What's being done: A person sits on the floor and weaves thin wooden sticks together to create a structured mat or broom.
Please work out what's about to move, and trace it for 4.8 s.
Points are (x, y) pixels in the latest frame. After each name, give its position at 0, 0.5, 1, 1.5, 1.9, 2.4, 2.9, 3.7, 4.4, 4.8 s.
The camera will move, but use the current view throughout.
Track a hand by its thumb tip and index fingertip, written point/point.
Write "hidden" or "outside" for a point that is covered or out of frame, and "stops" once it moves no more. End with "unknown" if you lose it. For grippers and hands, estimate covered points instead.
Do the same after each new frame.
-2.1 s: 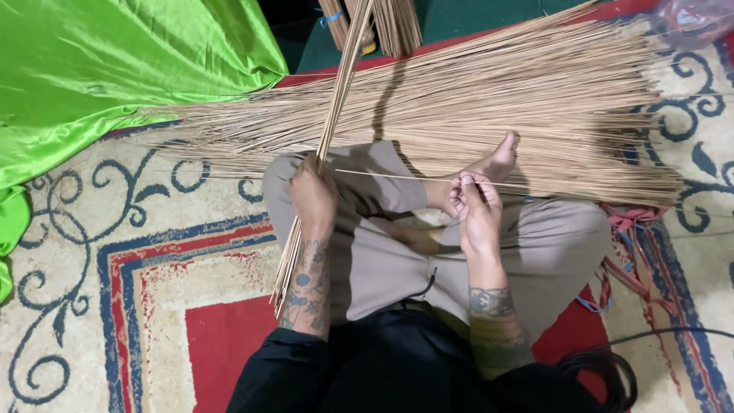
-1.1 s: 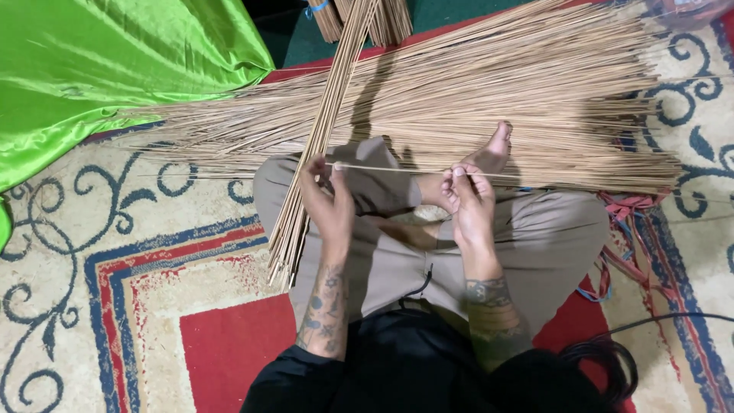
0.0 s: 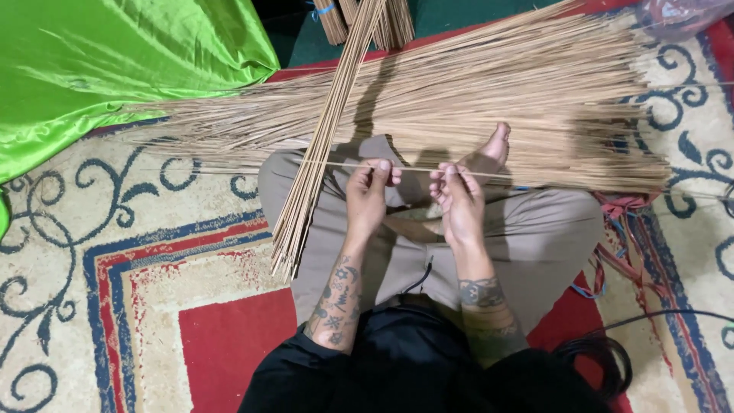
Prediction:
single thin wooden stick: (407, 169) (373, 158) (364, 159) (364, 161) (370, 170) (388, 166) (384, 164) (411, 171) stops
left hand: (383, 161)/(391, 163) (365, 157)/(370, 159) (366, 159)/(371, 163) (366, 160)/(372, 164) (367, 169)/(372, 172) (356, 167)/(363, 162) (340, 164)/(352, 163) (390, 171)/(396, 167) (400, 177)/(402, 166) (379, 169)/(383, 166)
right hand: (451, 167)/(443, 165) (416, 170)/(417, 158) (413, 170)/(414, 153) (402, 168)/(406, 153) (403, 165)/(413, 136) (448, 159)/(436, 159) (474, 157)/(462, 153) (449, 167)/(432, 163) (450, 164)/(437, 163) (457, 165)/(447, 161)

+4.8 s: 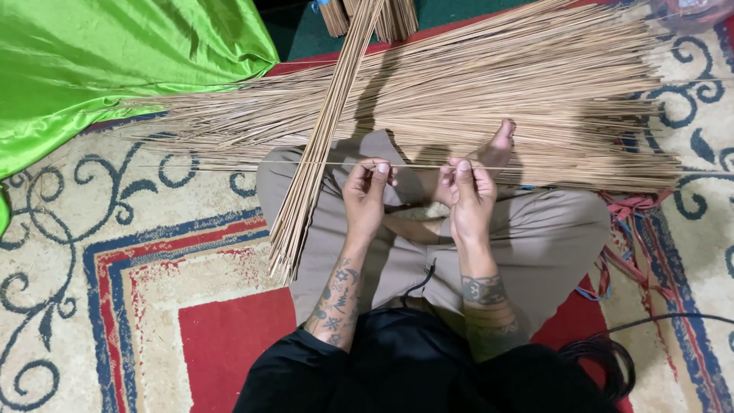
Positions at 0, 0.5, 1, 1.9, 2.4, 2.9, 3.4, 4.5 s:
single thin wooden stick: (419, 166) (417, 171) (417, 168) (469, 174) (484, 176) (462, 177) (432, 165) (468, 166)
left hand: (383, 166)/(388, 163) (398, 169)/(409, 169) (382, 165)/(393, 169) (391, 153)/(390, 139) (402, 160)/(409, 168) (410, 165)/(423, 176) (391, 164)/(408, 169) (377, 145)/(376, 133)
right hand: (462, 164)/(453, 159) (444, 167)/(435, 164) (447, 167)/(439, 160) (452, 168)/(445, 165) (462, 166)/(456, 160) (436, 169)/(429, 164) (472, 161)/(452, 159) (482, 162)/(462, 157)

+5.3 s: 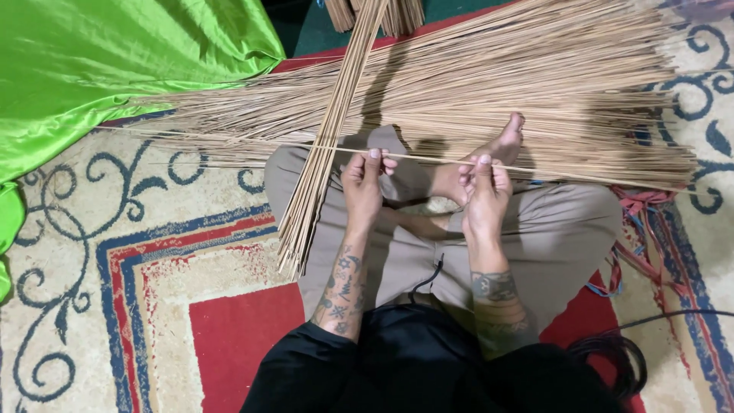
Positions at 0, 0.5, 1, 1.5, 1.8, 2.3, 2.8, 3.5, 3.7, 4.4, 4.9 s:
single thin wooden stick: (424, 159) (405, 158) (403, 158) (390, 161) (378, 161) (320, 160) (315, 159) (296, 164) (244, 168) (456, 56) (531, 50)
left hand: (375, 149)/(387, 153) (417, 161)/(423, 156) (375, 154)/(382, 150) (387, 159)/(400, 159) (387, 158)/(400, 160) (363, 155)/(378, 159) (353, 152)/(368, 158) (388, 160)/(396, 165) (375, 158)/(384, 158) (449, 140)/(451, 142) (424, 152)/(427, 154)
right hand: (485, 158)/(475, 158) (495, 158)/(483, 165) (475, 157)/(464, 159) (438, 175)/(438, 156) (464, 162)/(451, 156) (483, 166)/(487, 145) (494, 157)/(491, 155) (462, 163)/(464, 152) (488, 166)/(522, 143) (536, 95)/(537, 76) (454, 129)/(449, 125)

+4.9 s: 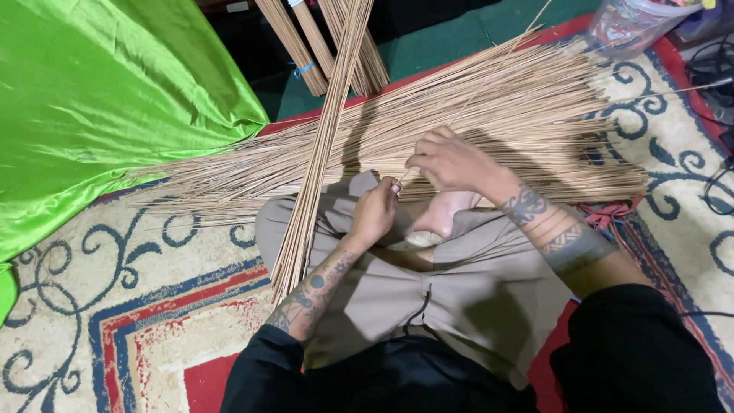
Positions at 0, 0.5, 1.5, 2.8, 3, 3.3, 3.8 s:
single thin wooden stick: (476, 96) (358, 165) (323, 140) (430, 122) (360, 115) (321, 140) (348, 134)
left hand: (394, 189)/(398, 191) (269, 177)/(289, 173) (416, 199)/(413, 194) (337, 251)/(346, 240) (315, 248)/(320, 237) (305, 246)/(302, 235) (321, 261)/(318, 258)
right hand: (419, 168)/(414, 164) (437, 166)/(436, 160) (446, 216)/(444, 218) (450, 114)/(449, 87) (436, 138)/(441, 109) (362, 192)/(356, 184) (367, 73)/(362, 71)

